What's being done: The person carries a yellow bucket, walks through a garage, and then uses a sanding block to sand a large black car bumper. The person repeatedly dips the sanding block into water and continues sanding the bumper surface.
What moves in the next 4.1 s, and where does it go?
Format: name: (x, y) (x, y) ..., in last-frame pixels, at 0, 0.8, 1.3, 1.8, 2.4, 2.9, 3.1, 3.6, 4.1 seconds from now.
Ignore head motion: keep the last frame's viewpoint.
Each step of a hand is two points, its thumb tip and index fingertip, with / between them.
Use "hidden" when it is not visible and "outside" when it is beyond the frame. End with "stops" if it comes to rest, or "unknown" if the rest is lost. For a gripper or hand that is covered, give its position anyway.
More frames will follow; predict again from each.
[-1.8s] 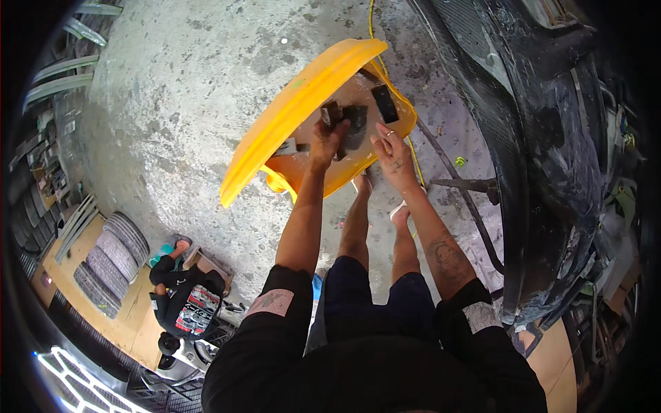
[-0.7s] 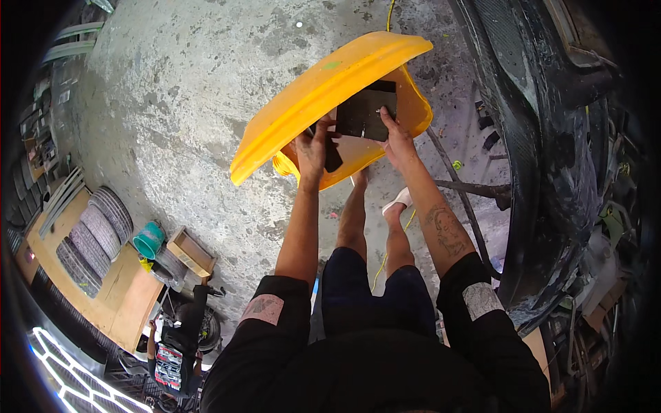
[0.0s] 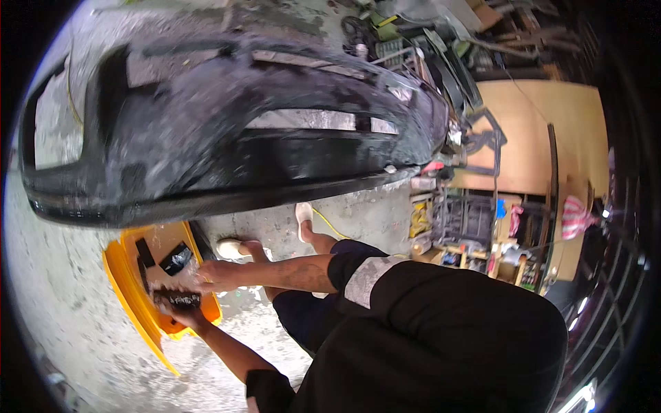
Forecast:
brown sanding block: (178, 298) (202, 280) (275, 307) (262, 271) (355, 304) (358, 295) (346, 285) (436, 207) (401, 299)
dark gray sandpaper sheet: hidden (425, 127) (425, 127) (425, 127) (412, 127) (448, 132) (473, 119) (447, 181) (418, 290)
left hand: (163, 297)/(164, 282) (212, 268)/(189, 276) (275, 277)/(256, 284) (262, 247)/(261, 263) (348, 285)/(346, 299) (354, 274)/(349, 289) (345, 265)/(327, 280) (443, 205)/(424, 190) (412, 290)/(390, 286)
right hand: (199, 292)/(200, 280) (367, 215)/(365, 219) (401, 196)/(398, 196) (421, 150)/(421, 148) (403, 132)/(407, 116) (443, 138)/(445, 135) (468, 122)/(469, 121) (440, 165)/(436, 158) (412, 273)/(392, 271)

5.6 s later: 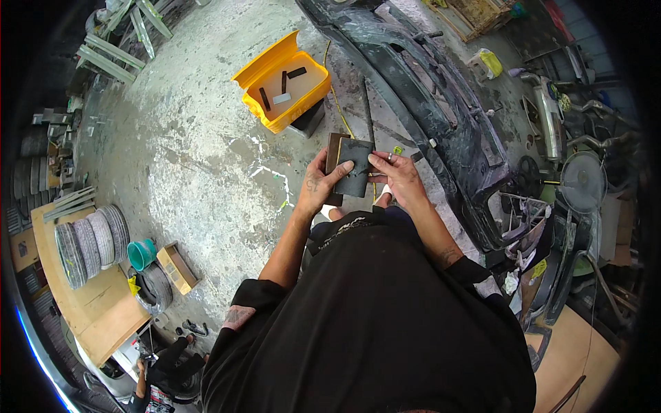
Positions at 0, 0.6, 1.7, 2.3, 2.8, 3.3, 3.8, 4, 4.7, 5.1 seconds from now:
right hand: (373, 158)/(367, 156) (375, 152)/(371, 157) (381, 162)/(379, 159) (385, 157)/(384, 155) (382, 159)/(379, 159) (385, 157)/(383, 154) (381, 167)/(380, 165) (376, 171)/(377, 169) (372, 186)/(373, 185) (372, 190)/(372, 192)

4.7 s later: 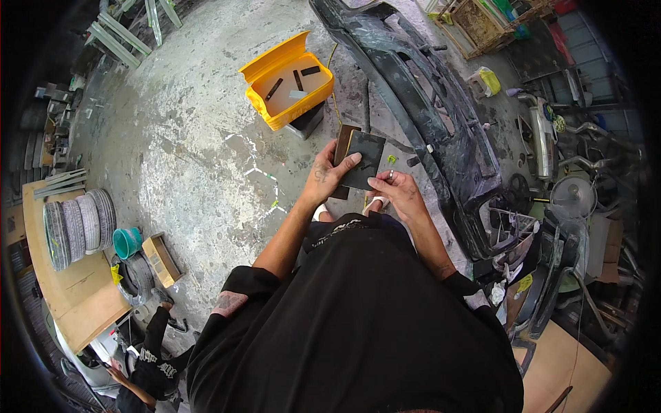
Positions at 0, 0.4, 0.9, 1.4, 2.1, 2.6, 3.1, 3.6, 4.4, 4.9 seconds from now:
brown sanding block: (344, 158) (343, 159) (363, 162) (328, 164) (355, 162) (358, 164) (357, 164) (346, 175) (333, 166) (358, 170)
dark gray sandpaper sheet: (362, 161) (360, 160) (373, 172) (377, 177) (364, 186) (366, 188) (363, 189) (364, 178) (376, 162) (365, 170)
left hand: (360, 156)/(355, 147) (358, 155)/(356, 148) (373, 175)/(361, 152) (333, 158)/(328, 144) (364, 163)/(360, 149) (365, 161)/(361, 148) (359, 158)/(361, 154) (354, 170)/(353, 159) (335, 151)/(331, 136) (361, 192)/(366, 144)
right hand: (373, 181)/(373, 181) (371, 186)/(371, 189) (391, 161)/(375, 166) (388, 165)/(384, 163) (382, 167)/(380, 160) (384, 166)/(381, 164) (384, 166)/(382, 166) (387, 158)/(385, 157) (396, 161)/(388, 165) (388, 164)/(376, 169)

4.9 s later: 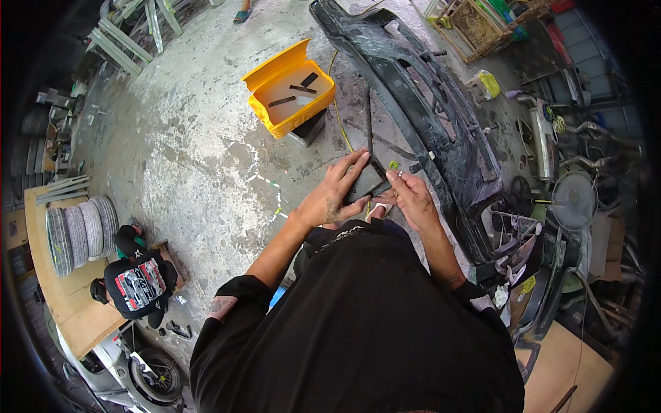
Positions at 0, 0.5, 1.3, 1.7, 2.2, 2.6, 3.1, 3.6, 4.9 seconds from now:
brown sanding block: (362, 180) (363, 187) (303, 136) (280, 103) (296, 103) (289, 93) (340, 47) (332, 47) (338, 53)
dark gray sandpaper sheet: (369, 180) (366, 189) (304, 136) (281, 103) (287, 97) (291, 93) (341, 47) (333, 47) (338, 53)
left hand: (365, 201)/(370, 154) (371, 209)/(367, 162) (305, 141)/(303, 123) (286, 107)/(282, 97) (302, 101)/(297, 93) (292, 96)/(290, 86) (349, 48)/(339, 37) (340, 46)/(328, 39) (347, 53)/(334, 47)
right hand: (392, 173)/(379, 177) (366, 189)/(373, 174) (434, 112)/(452, 106) (425, 94)/(438, 76) (442, 104)/(449, 86) (437, 102)/(446, 84) (421, 94)/(435, 75) (403, 71)/(411, 51) (415, 72)/(413, 50)

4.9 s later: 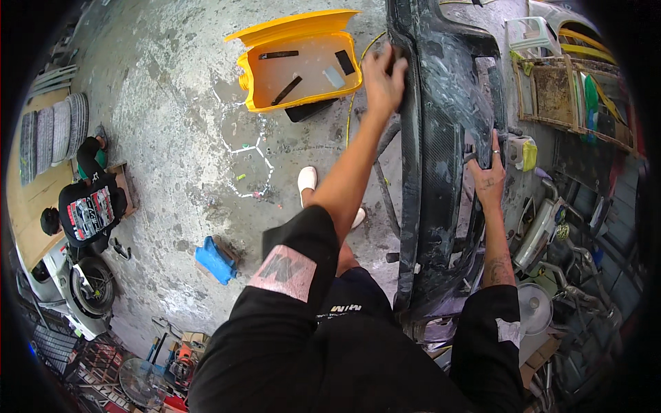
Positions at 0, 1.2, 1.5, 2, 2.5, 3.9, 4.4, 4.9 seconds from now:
brown sanding block: (391, 62) (387, 50) (422, 125) (403, 69) (387, 56) (410, 137) (402, 95) (380, 59)
dark gray sandpaper sheet: (393, 62) (388, 50) (423, 125) (404, 69) (388, 56) (411, 136) (404, 95) (381, 59)
left hand: (406, 71)/(392, 50) (402, 56)/(390, 33) (432, 132)/(432, 105) (412, 77)/(408, 52) (400, 68)/(391, 46) (414, 146)/(410, 119) (407, 102)/(404, 78) (391, 58)/(378, 46)
right hand: (475, 157)/(497, 129) (458, 126)/(490, 105) (459, 118)/(484, 94) (455, 115)/(475, 87) (452, 113)/(472, 87) (461, 117)/(482, 93) (457, 114)/(477, 88) (461, 118)/(478, 91)

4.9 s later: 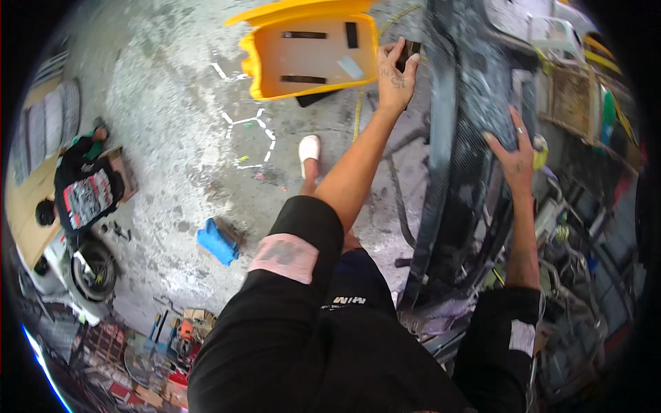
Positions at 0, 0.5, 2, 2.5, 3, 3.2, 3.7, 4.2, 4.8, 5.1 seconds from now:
brown sanding block: (407, 56) hidden (423, 104) (438, 115) (439, 158) (450, 63) (443, 138) (437, 147) (425, 107) (411, 54)
dark gray sandpaper sheet: (408, 56) hidden (424, 104) (439, 116) (440, 157) (451, 63) (444, 138) (438, 147) (426, 107) (412, 54)
left hand: (420, 57)/(405, 40) (311, 54)/(312, 51) (436, 120)/(438, 93) (445, 128)/(449, 103) (435, 171)/(450, 148) (455, 84)/(460, 57) (448, 152)/(454, 128) (440, 160)/(449, 135) (437, 113)/(435, 85) (423, 56)/(409, 38)

